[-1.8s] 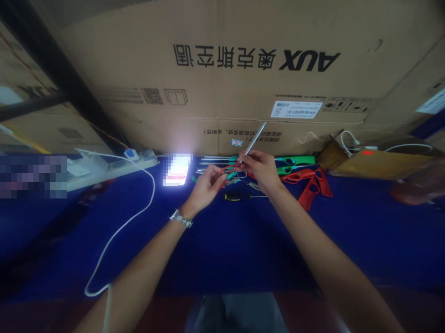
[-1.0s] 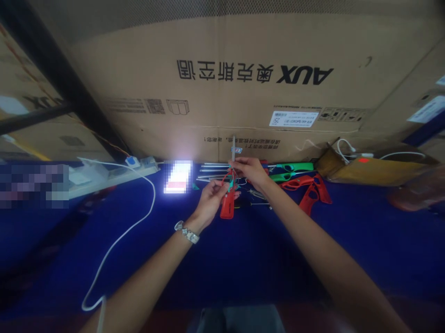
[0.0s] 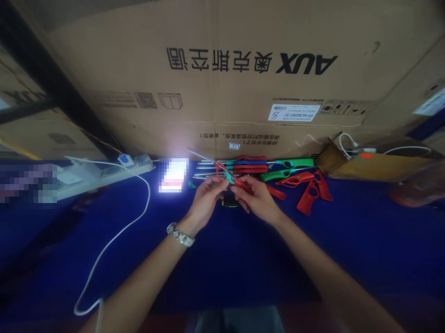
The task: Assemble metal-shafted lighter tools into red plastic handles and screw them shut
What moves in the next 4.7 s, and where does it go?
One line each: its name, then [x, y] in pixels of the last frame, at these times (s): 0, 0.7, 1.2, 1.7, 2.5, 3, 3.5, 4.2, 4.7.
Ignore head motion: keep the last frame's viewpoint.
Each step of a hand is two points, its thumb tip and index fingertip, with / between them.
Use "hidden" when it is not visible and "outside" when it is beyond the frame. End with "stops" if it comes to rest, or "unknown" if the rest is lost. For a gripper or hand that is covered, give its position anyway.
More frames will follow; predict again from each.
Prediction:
red lighter body with metal shaft: [229, 179] [232, 185] [233, 184] [232, 186] [232, 186] [229, 186] [225, 189] [227, 187] [227, 184]
left hand: [230, 181]/[223, 183] [230, 182]/[228, 184] [234, 186]/[233, 181] [231, 183]/[232, 181] [232, 183]/[230, 179] [231, 186]/[226, 183] [224, 186]/[223, 184] [229, 184]/[229, 183] [234, 188]/[233, 178]
right hand: [230, 188]/[234, 188] [238, 197]/[235, 184] [239, 194]/[233, 189] [236, 196]/[232, 194] [236, 190]/[238, 194] [234, 192]/[232, 194] [230, 195]/[228, 197] [229, 195]/[232, 196] [234, 190]/[234, 192]

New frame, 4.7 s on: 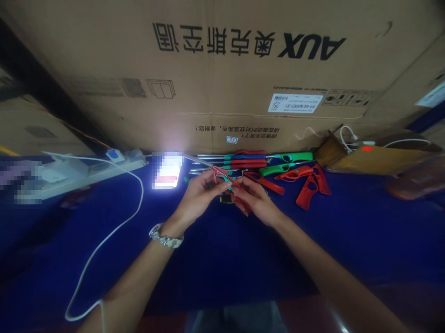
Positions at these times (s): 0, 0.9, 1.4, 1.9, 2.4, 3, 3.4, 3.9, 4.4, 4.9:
left hand: [233, 184]/[232, 174] [229, 187]/[230, 184] [229, 188]/[230, 185] [230, 188]/[231, 184] [231, 185]/[230, 180] [229, 188]/[231, 182] [228, 186]/[227, 178] [227, 184]/[226, 177] [224, 185]/[222, 175] [231, 186]/[226, 177]
right hand: [232, 187]/[232, 188] [235, 189]/[231, 190] [234, 191]/[230, 193] [237, 187]/[232, 189] [238, 185]/[234, 183] [236, 186]/[229, 184] [235, 185]/[226, 182] [234, 187]/[227, 181] [233, 192]/[229, 183] [233, 191]/[231, 183]

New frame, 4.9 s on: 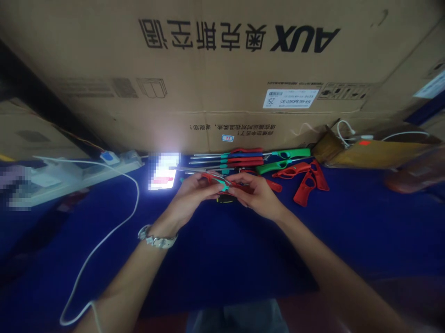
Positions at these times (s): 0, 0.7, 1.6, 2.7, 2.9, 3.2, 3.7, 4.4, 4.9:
left hand: [226, 185]/[221, 177] [224, 185]/[221, 183] [228, 184]/[226, 184] [225, 179]/[224, 180] [225, 180]/[220, 179] [223, 184]/[220, 183] [222, 184]/[221, 183] [222, 188]/[224, 185] [222, 188]/[223, 187]

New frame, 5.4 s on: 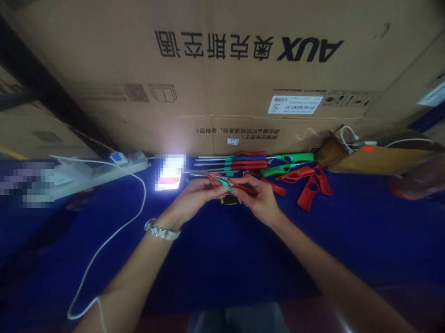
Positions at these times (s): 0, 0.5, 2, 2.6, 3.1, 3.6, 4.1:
red lighter body with metal shaft: [225, 183] [224, 182] [230, 191] [230, 195] [228, 192] [227, 194] [220, 196]
left hand: [229, 189]/[230, 187] [228, 183]/[226, 182] [234, 192]/[232, 198] [233, 194]/[228, 202] [233, 191]/[228, 197] [231, 186]/[229, 184] [226, 174]/[226, 182]
right hand: [231, 192]/[230, 182] [230, 189]/[229, 183] [239, 160]/[234, 165] [227, 166]/[236, 165] [231, 166]/[237, 168] [227, 167]/[232, 168] [221, 172]/[232, 173]

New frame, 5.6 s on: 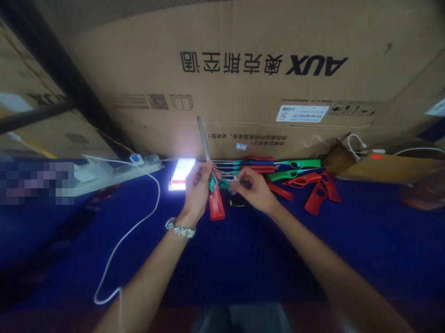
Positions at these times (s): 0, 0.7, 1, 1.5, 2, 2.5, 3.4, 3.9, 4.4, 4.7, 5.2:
left hand: [214, 162]/[215, 168] [202, 159]/[203, 168] [201, 158]/[202, 169] [202, 159]/[203, 169] [204, 160]/[205, 169] [203, 160]/[203, 170] [199, 161]/[200, 170] [200, 162]/[203, 171] [199, 161]/[201, 170] [204, 162]/[206, 171] [215, 168]/[215, 175]
right hand: [229, 184]/[239, 183] [218, 197]/[222, 199] [219, 196]/[225, 198] [221, 195]/[224, 200] [219, 197]/[229, 203] [223, 195]/[221, 194] [222, 196]/[220, 192] [220, 196]/[228, 196] [218, 196]/[222, 191] [222, 192]/[225, 187] [223, 183]/[223, 184]

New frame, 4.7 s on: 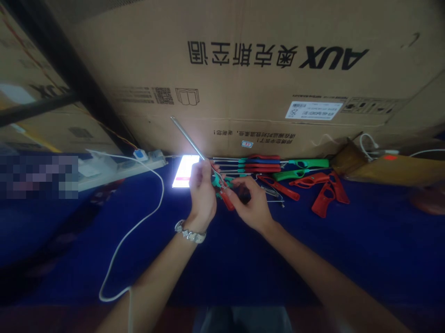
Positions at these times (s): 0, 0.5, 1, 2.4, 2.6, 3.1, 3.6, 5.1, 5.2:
red lighter body with metal shaft: [219, 182] [227, 185] [227, 185] [239, 192] [235, 190] [260, 191] [249, 188] [244, 181] [243, 181]
red plastic handle cover half: [284, 190] [284, 190] [284, 190] [284, 190] [281, 188] [276, 183] [274, 179] [252, 183] [251, 183]
left hand: [211, 159]/[212, 168] [222, 165]/[222, 172] [222, 166]/[223, 173] [244, 175]/[242, 184] [243, 172]/[236, 179] [266, 176]/[263, 180] [252, 171]/[249, 175] [247, 173]/[245, 173] [243, 173]/[245, 171]
right hand: [228, 191]/[232, 186] [229, 181]/[229, 182] [228, 183]/[227, 182] [255, 191]/[248, 190] [278, 193]/[273, 194] [279, 186]/[281, 188] [283, 187]/[286, 187] [250, 191]/[248, 175] [250, 191]/[248, 175]

